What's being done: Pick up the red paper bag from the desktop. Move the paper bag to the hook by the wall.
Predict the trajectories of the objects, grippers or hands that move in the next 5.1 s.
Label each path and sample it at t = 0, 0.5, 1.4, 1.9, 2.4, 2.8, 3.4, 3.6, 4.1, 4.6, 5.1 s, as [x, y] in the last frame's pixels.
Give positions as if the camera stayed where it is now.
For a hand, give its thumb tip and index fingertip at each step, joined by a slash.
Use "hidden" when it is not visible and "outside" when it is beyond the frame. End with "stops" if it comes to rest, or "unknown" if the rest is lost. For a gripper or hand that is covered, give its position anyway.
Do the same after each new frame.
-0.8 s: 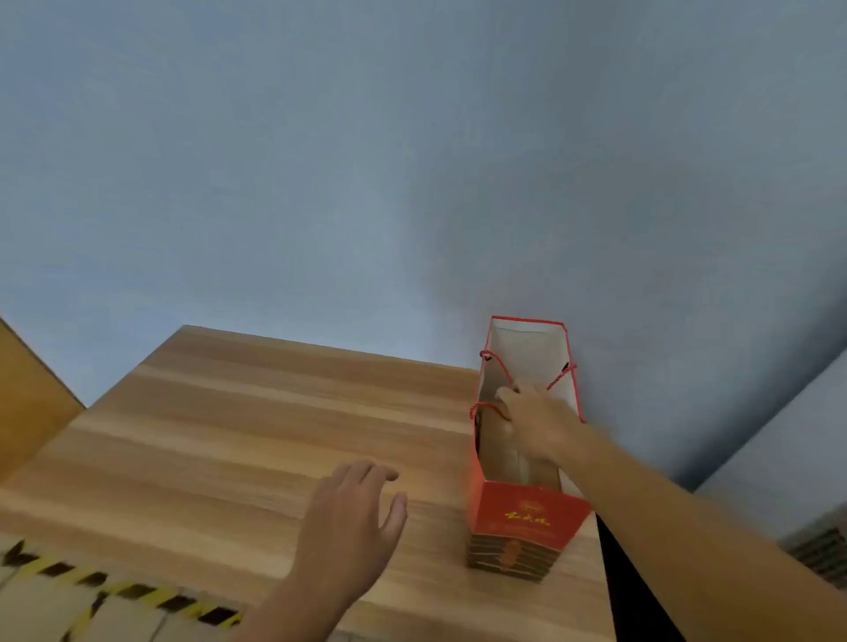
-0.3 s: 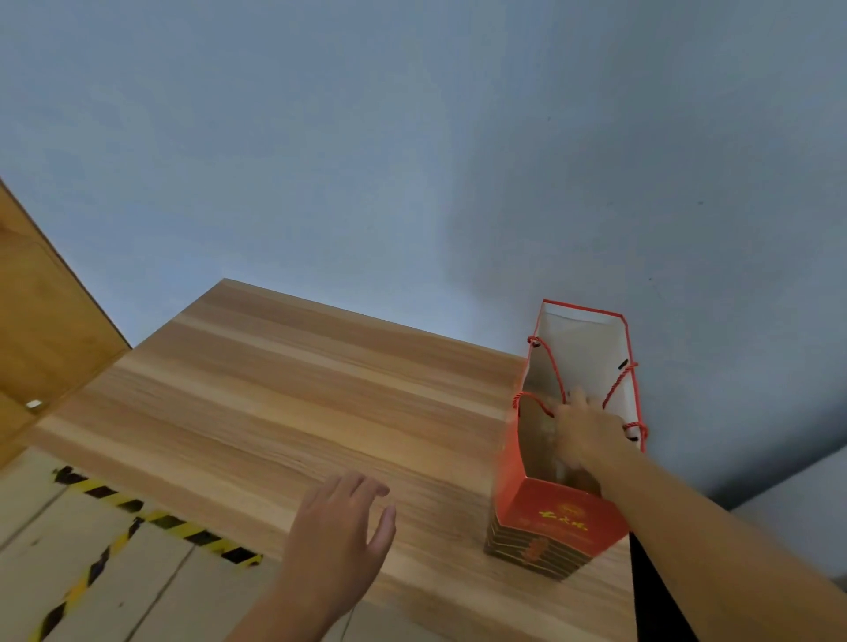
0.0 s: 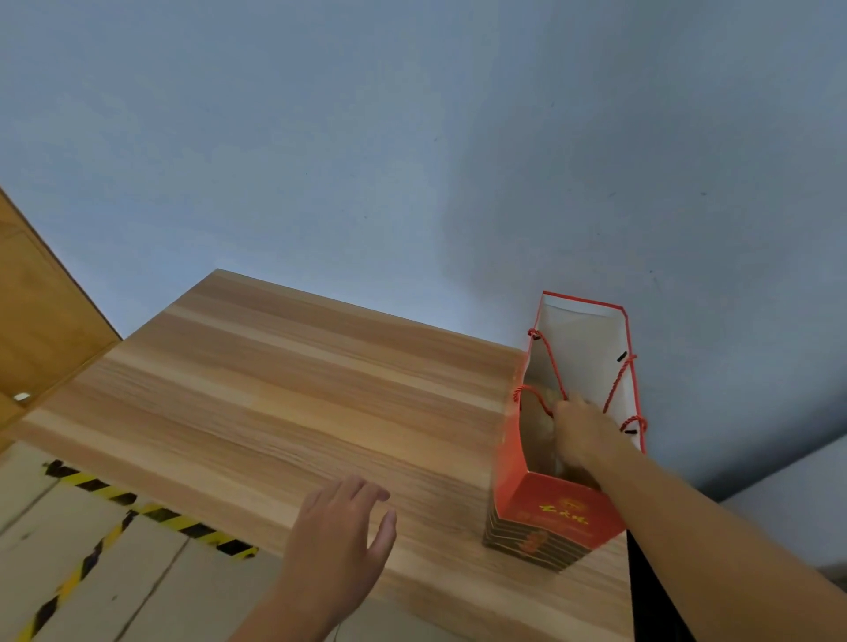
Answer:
red paper gift bag: [566, 447] [558, 457] [551, 477] [545, 493] [493, 525] [191, 516] outside outside outside outside outside
left hand: [393, 516]/[390, 504] [403, 508]/[400, 497] [411, 521]/[407, 508] [420, 539]/[415, 524] [332, 589]/[330, 568] outside/[73, 631] outside outside outside outside outside
right hand: [563, 439]/[557, 418] [590, 370]/[606, 362] [610, 342]/[609, 341] [594, 330]/[592, 329] [461, 292]/[464, 294] [196, 247]/[217, 255] outside outside outside outside outside

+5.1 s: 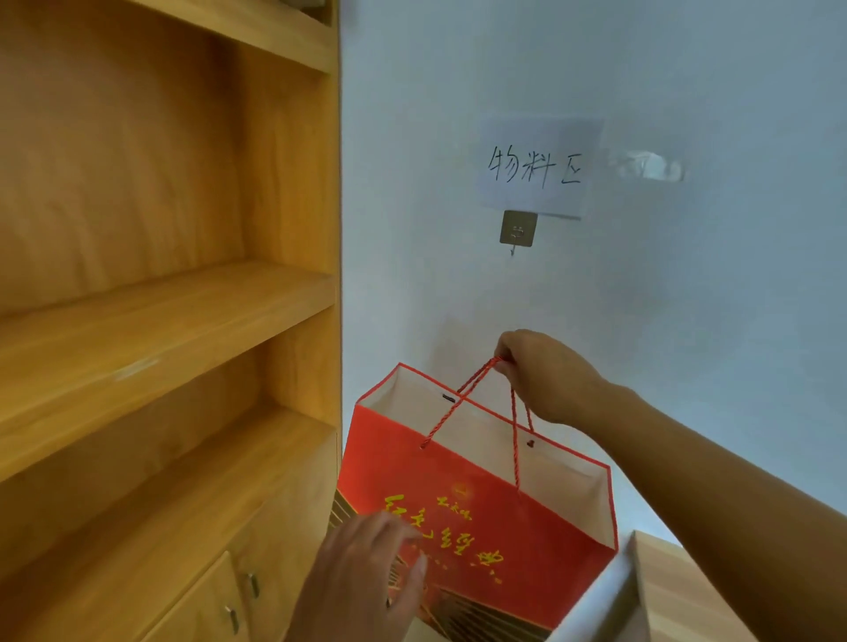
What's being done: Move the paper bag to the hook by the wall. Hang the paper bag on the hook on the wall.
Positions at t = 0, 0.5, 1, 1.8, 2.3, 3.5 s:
red paper gift bag: [471, 510] [511, 426] [483, 350] [478, 323] [485, 322] [472, 331]
left hand: [430, 564]/[429, 545] [456, 465]/[448, 450] [474, 362]/[475, 366] [486, 325]/[490, 328] [495, 322]/[499, 332] [474, 335]/[476, 328]
right hand: [498, 359]/[502, 366] [509, 295]/[507, 293] [503, 257]/[503, 256] [506, 246]/[499, 245] [513, 251]/[504, 251] [502, 284]/[503, 259]

